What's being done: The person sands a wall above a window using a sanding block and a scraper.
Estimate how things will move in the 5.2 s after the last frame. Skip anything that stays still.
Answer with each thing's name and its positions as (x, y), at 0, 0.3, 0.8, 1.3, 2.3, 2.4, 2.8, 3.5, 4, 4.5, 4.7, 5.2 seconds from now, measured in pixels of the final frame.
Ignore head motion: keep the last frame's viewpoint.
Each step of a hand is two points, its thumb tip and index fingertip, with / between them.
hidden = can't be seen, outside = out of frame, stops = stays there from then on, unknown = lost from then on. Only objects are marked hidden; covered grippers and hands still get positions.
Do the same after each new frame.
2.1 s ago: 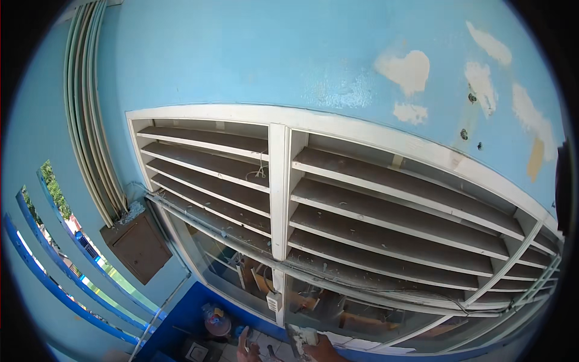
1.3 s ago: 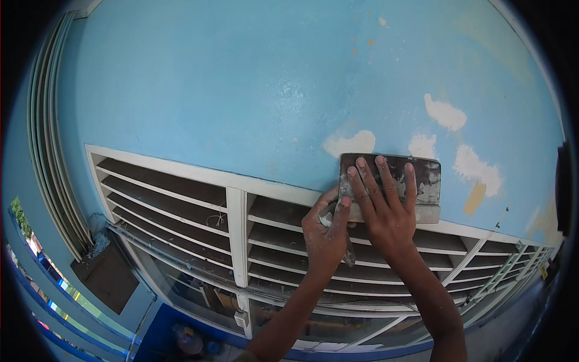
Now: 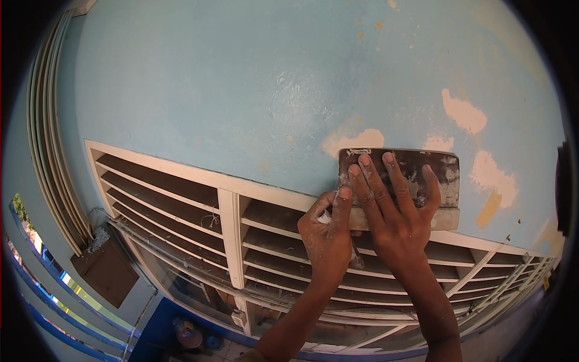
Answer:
folded piece of sandpaper: (342, 235) (340, 241) (339, 241) (339, 236) (336, 232) (338, 237) (338, 232) (331, 230) (331, 227) (333, 226) (337, 226) (340, 224)
left hand: (349, 190)/(354, 200) (345, 191)/(349, 204) (341, 190)/(352, 200) (342, 186)/(351, 199) (342, 180)/(351, 195) (340, 182)/(349, 195) (344, 184)/(350, 194) (336, 180)/(346, 192) (337, 179)/(346, 192) (339, 177)/(349, 189) (343, 179)/(352, 191) (346, 177)/(353, 190)

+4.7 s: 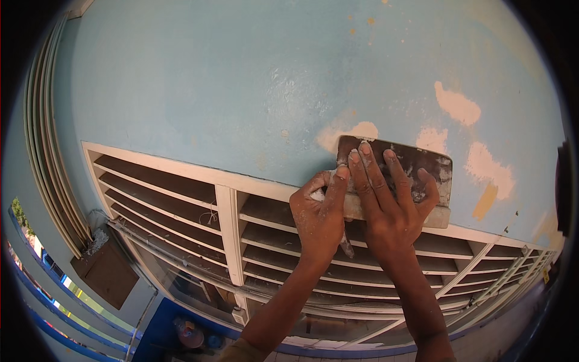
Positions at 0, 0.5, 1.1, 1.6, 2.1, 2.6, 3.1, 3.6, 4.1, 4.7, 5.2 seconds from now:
wide metal scraper: (394, 181) (395, 180) (393, 181) (429, 246) (414, 176) (410, 160) (404, 159) (397, 152) (421, 262) (367, 320) (353, 320)
folded piece of sandpaper: (333, 219) (335, 218) (331, 221) (294, 255) (304, 265) (357, 218) (354, 215) (343, 212) (318, 253) (326, 242) (332, 160)
left hand: (338, 173)/(346, 184) (340, 171)/(347, 183) (338, 171)/(347, 185) (289, 262)/(284, 207) (325, 226)/(333, 222) (355, 157)/(366, 171) (348, 154)/(360, 172) (338, 146)/(352, 170) (321, 243)/(314, 203) (333, 225)/(307, 199) (348, 171)/(350, 140)

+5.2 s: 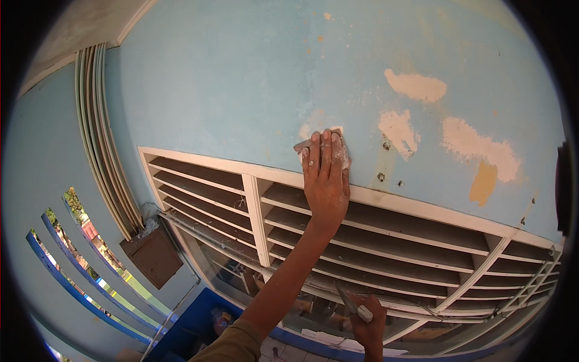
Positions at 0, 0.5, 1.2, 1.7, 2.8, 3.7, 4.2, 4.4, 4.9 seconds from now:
wide metal scraper: (354, 303) (358, 298) (397, 218) (389, 209) (397, 204) stops
folded piece of sandpaper: (323, 150) (327, 143) (324, 162) (321, 161) (315, 149) (322, 162) (317, 136) (315, 143) (316, 163)
left hand: (340, 159)/(335, 133) (349, 161)/(342, 133) (349, 165)/(340, 136) (342, 166)/(333, 139) (340, 157)/(327, 130) (344, 164)/(335, 135) (342, 146)/(328, 118) (338, 153)/(324, 127) (333, 165)/(324, 137)
right hand: (354, 316)/(349, 294) (356, 313)/(355, 291) (390, 228)/(398, 165) (383, 216)/(380, 179) (385, 210)/(384, 175) (384, 212)/(384, 170) (383, 209)/(384, 175) (385, 208)/(386, 183) (384, 207)/(389, 194)

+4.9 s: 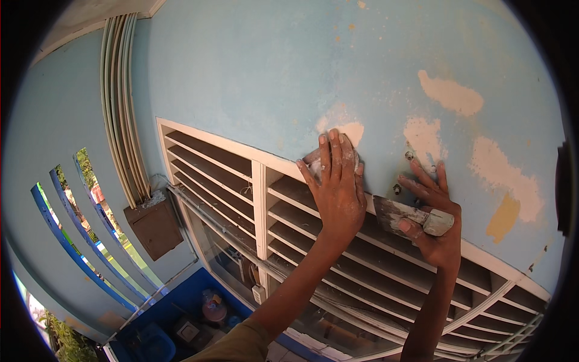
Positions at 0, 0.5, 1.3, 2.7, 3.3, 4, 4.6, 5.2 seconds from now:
folded piece of sandpaper: (332, 160) (330, 165) (330, 146) (337, 140) (330, 134) (325, 150) (321, 158) (323, 147)
left hand: (350, 165)/(345, 133) (350, 168)/(342, 138) (355, 159)/(347, 129) (360, 158)/(357, 125) (353, 152)/(347, 123) (348, 158)/(342, 129) (342, 155)/(334, 127) (346, 157)/(341, 128)
right hand: (396, 222)/(404, 209) (396, 222)/(404, 208) (396, 220)/(405, 208) (398, 219)/(405, 214) (397, 217)/(402, 202) (398, 214)/(404, 200) (396, 214)/(403, 205) (404, 221)/(411, 184)

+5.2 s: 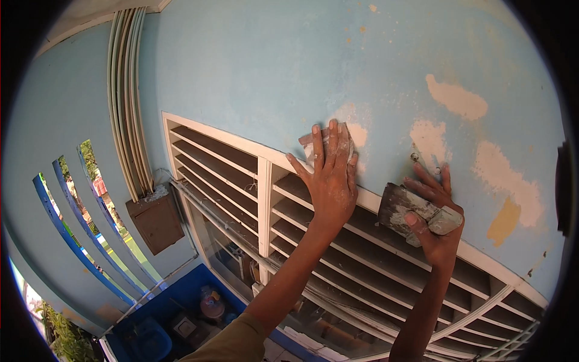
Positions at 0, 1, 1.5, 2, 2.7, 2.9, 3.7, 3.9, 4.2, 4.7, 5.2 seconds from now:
wide metal scraper: (419, 214) (404, 164) (391, 169) (380, 161) (381, 170) (382, 162) (383, 174) (383, 161) (380, 166) stops
folded piece of sandpaper: (326, 147) (330, 226) (339, 214) (334, 200) (336, 206) (339, 200) (337, 208) (338, 200) (335, 202) stops
left hand: (347, 157)/(343, 129) (341, 224)/(336, 204) (363, 212)/(354, 163) (342, 182)/(338, 151) (339, 189)/(341, 162) (340, 181)/(343, 158) (343, 194)/(342, 165) (343, 186)/(341, 157) stops
right hand: (402, 219)/(410, 184) (380, 180)/(365, 156) (370, 176)/(362, 152) (370, 169)/(357, 142) (370, 178)/(359, 153) (370, 172)/(358, 147) (373, 180)/(359, 157) (371, 171)/(357, 147) stops

